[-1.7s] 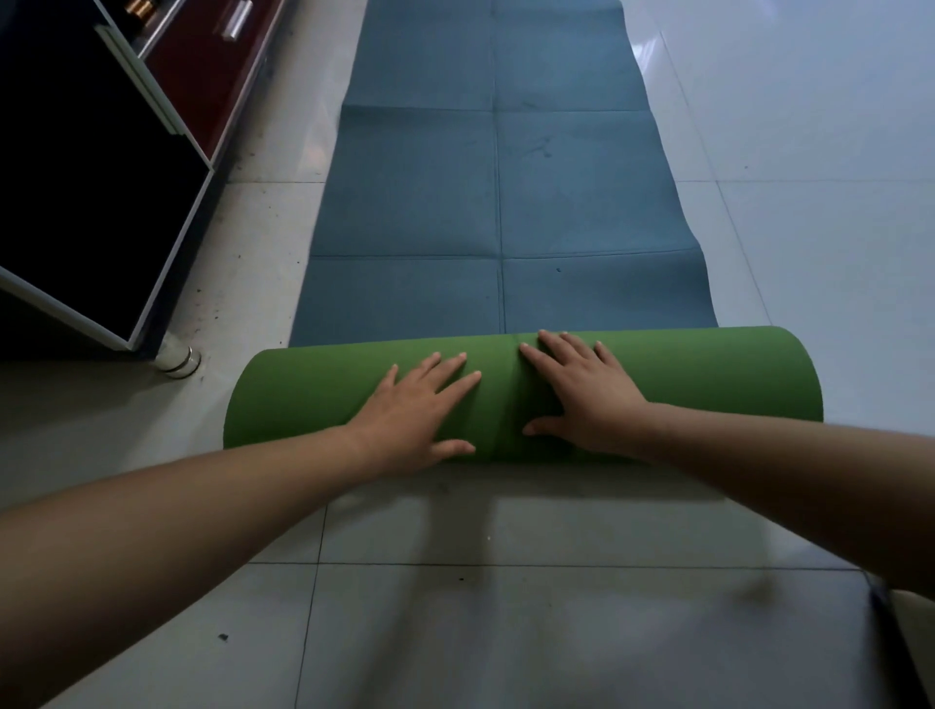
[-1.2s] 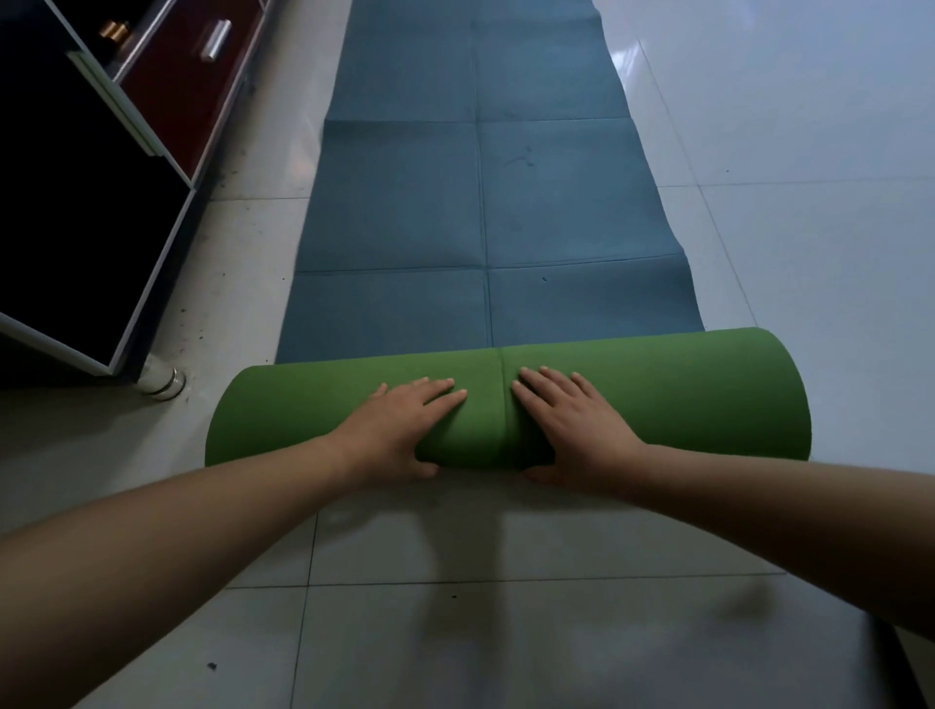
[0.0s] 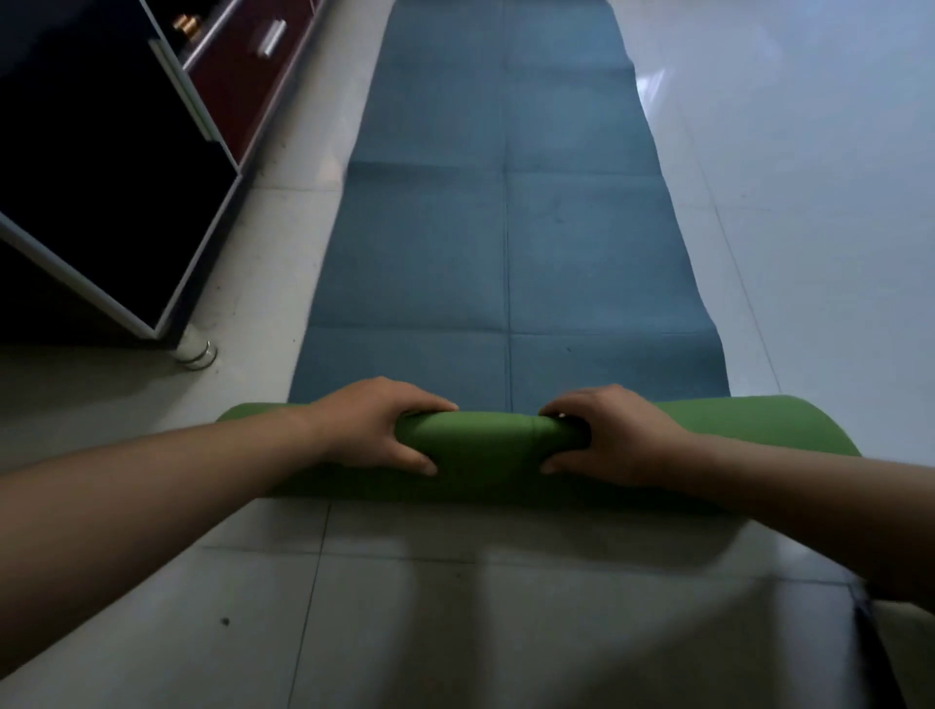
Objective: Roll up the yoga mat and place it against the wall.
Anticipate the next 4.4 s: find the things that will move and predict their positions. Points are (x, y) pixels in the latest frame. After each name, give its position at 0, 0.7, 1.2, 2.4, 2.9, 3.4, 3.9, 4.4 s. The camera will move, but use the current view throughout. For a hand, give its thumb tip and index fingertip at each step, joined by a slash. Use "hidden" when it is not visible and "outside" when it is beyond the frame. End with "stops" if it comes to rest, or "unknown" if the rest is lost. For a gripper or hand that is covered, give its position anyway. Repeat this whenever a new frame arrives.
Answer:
green and blue yoga mat: (504, 439) (503, 381) (505, 364) (496, 445) (495, 422) (495, 401) (496, 397) (497, 412)
left hand: (435, 468)/(459, 404) (454, 394)/(457, 327) (445, 429)/(458, 330) (410, 486)/(453, 414) (420, 456)/(440, 391) (446, 432)/(452, 357) (444, 455)/(456, 355) (429, 472)/(456, 385)
right hand: (539, 465)/(536, 415) (515, 414)/(520, 327) (513, 401)/(518, 324) (531, 493)/(512, 421) (516, 435)/(518, 371) (508, 449)/(511, 350) (536, 465)/(515, 347) (537, 468)/(522, 379)

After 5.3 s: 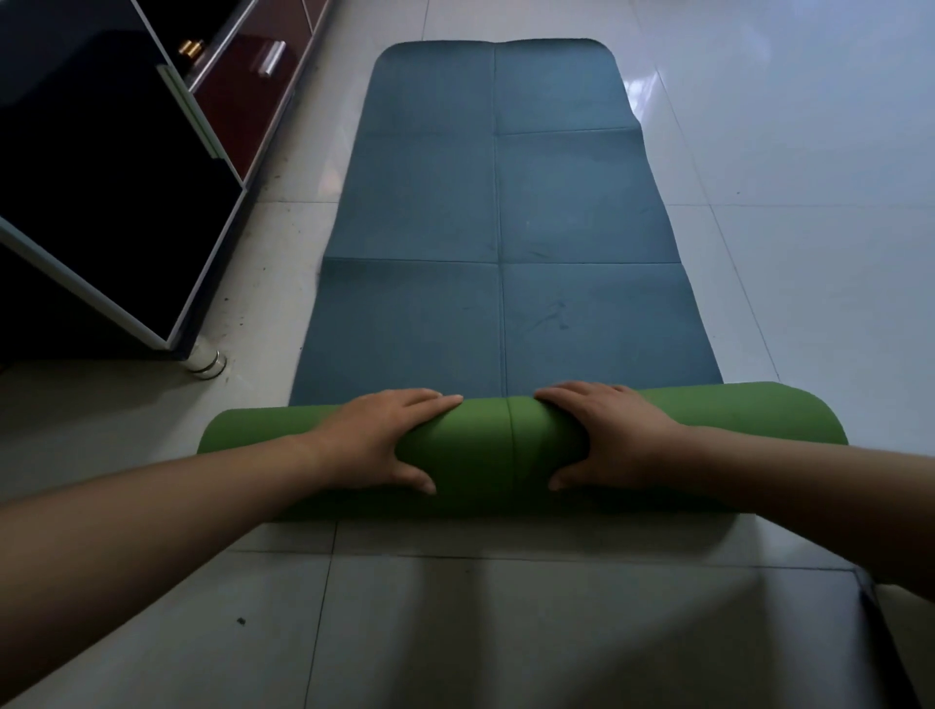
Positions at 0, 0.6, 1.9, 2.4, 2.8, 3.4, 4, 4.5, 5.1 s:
green and blue yoga mat: (507, 441) (498, 384) (499, 379) (504, 396) (515, 458) (509, 418) (504, 380) (507, 375) (508, 390)
left hand: (437, 488)/(464, 389) (450, 448)/(456, 367) (428, 433)/(448, 350) (422, 434)/(454, 371) (428, 486)/(471, 419) (423, 428)/(450, 370) (457, 426)/(467, 343) (462, 431)/(471, 338) (460, 417)/(476, 358)
right hand: (543, 482)/(528, 383) (511, 371)/(521, 332) (527, 418)/(529, 336) (547, 437)/(541, 367) (564, 491)/(553, 423) (525, 446)/(518, 363) (517, 426)/(517, 342) (543, 421)/(530, 329) (544, 420)/(534, 354)

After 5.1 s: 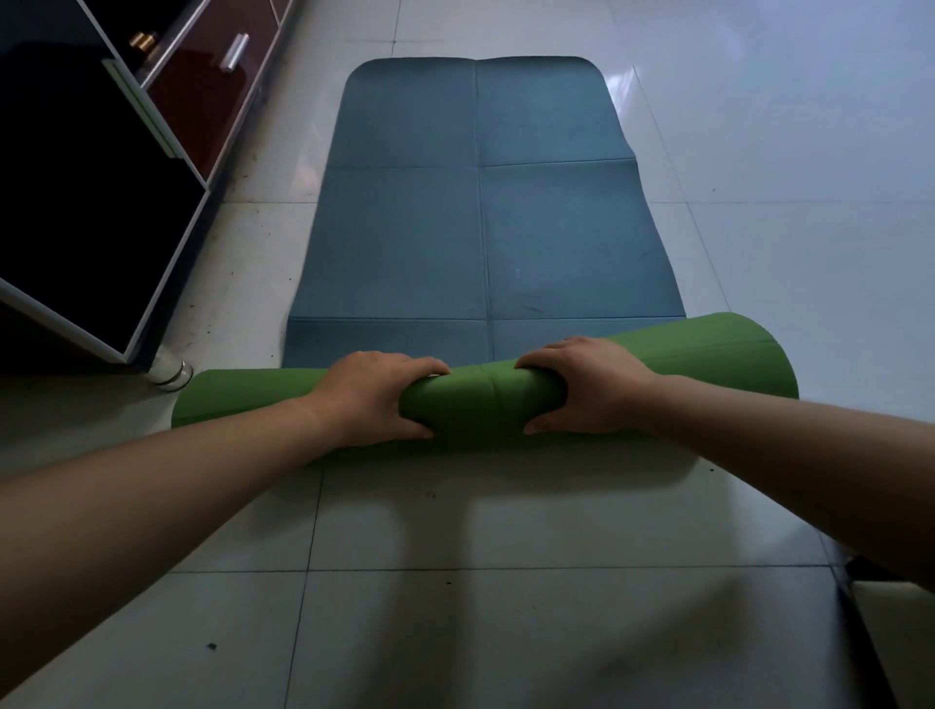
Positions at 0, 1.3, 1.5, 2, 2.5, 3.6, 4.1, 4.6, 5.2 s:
green and blue yoga mat: (485, 398) (473, 409) (471, 386) (472, 368) (474, 381) (477, 452) (475, 416) (473, 394) (474, 381)
left hand: (436, 427)/(452, 365) (426, 415)/(431, 351) (434, 404)/(440, 345) (437, 433)/(442, 330) (438, 439)/(447, 356) (428, 488)/(451, 404) (444, 423)/(449, 369) (444, 405)/(443, 350) (445, 412)/(441, 335)
right hand: (522, 428)/(511, 360) (494, 446)/(495, 356) (492, 391)/(505, 325) (501, 423)/(496, 324) (503, 436)/(498, 359) (504, 487)/(496, 401) (500, 407)/(515, 349) (499, 396)/(509, 329) (505, 437)/(504, 332)

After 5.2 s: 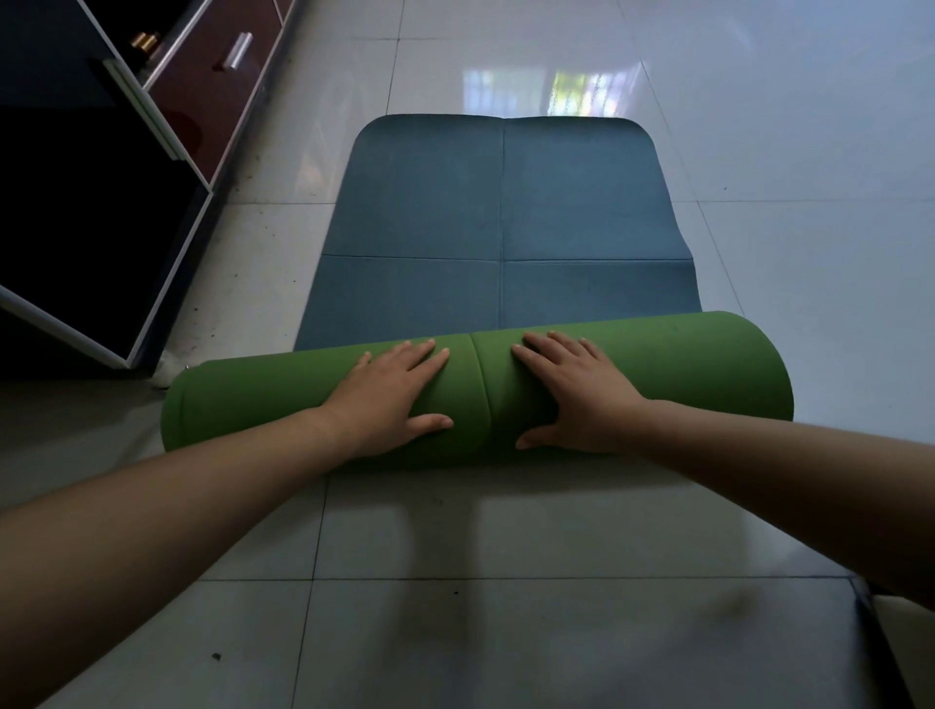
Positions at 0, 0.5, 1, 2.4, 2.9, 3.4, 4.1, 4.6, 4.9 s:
green and blue yoga mat: (482, 387) (482, 390) (484, 416) (486, 379) (488, 385) (487, 394) (497, 470) (496, 426) (494, 409)
left hand: (453, 420)/(448, 340) (437, 460)/(451, 351) (437, 466)/(456, 379) (449, 420)/(444, 337) (441, 453)/(452, 341) (438, 441)/(454, 357) (429, 508)/(458, 403) (454, 451)/(448, 367) (457, 412)/(456, 348)
right hand: (514, 445)/(512, 337) (517, 449)/(512, 356) (525, 464)/(519, 386) (513, 419)/(502, 322) (518, 429)/(515, 318) (522, 435)/(518, 347) (524, 491)/(523, 404) (515, 404)/(533, 352) (503, 416)/(516, 342)

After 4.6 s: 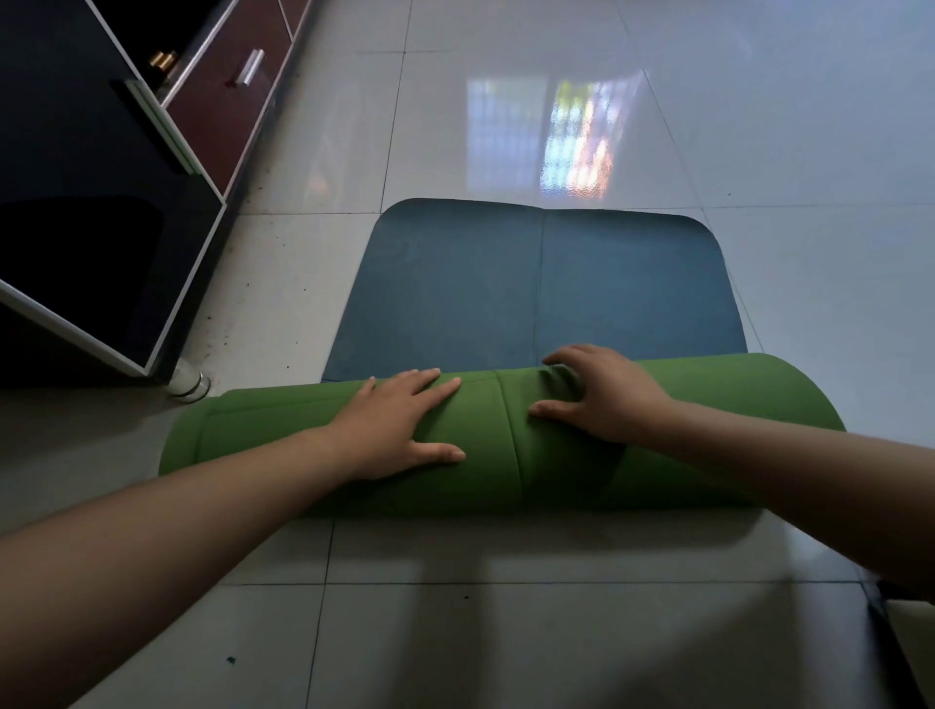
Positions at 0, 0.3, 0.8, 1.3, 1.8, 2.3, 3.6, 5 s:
green and blue yoga mat: (505, 431) (503, 415) (509, 396) (508, 389) (509, 392) (511, 407) (510, 383) (514, 452)
left hand: (465, 456)/(457, 373) (467, 418)/(466, 355) (468, 432)/(466, 345) (452, 449)/(465, 341) (455, 441)/(464, 359) (453, 449)/(466, 371) (456, 458)/(462, 338) (440, 503)/(469, 404)
right hand: (524, 410)/(541, 358) (513, 421)/(524, 349) (532, 437)/(533, 340) (535, 435)/(536, 331) (544, 447)/(535, 357) (550, 452)/(541, 374) (528, 421)/(522, 319) (555, 483)/(545, 400)

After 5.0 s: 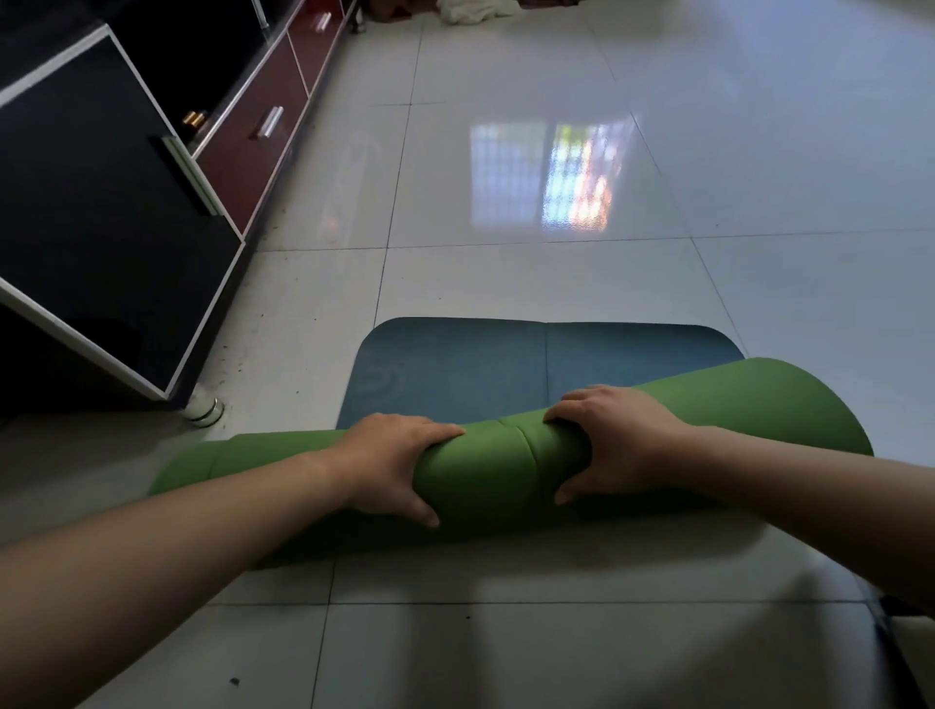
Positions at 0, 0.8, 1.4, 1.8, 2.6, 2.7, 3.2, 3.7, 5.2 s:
green and blue yoga mat: (511, 468) (501, 403) (501, 381) (500, 388) (502, 444) (498, 433) (493, 404) (493, 387) (446, 439)
left hand: (440, 517)/(468, 423) (440, 444)/(448, 349) (445, 442)/(450, 343) (450, 437)/(457, 363) (430, 477)/(446, 385) (441, 462)/(454, 381) (444, 445)/(446, 350) (428, 438)/(438, 342) (354, 502)/(353, 406)
right hand: (550, 496)/(540, 417) (521, 431)/(515, 343) (523, 423)/(517, 329) (534, 435)/(519, 353) (526, 459)/(514, 376) (522, 429)/(521, 364) (508, 431)/(499, 345) (502, 429)/(495, 330) (459, 484)/(429, 379)

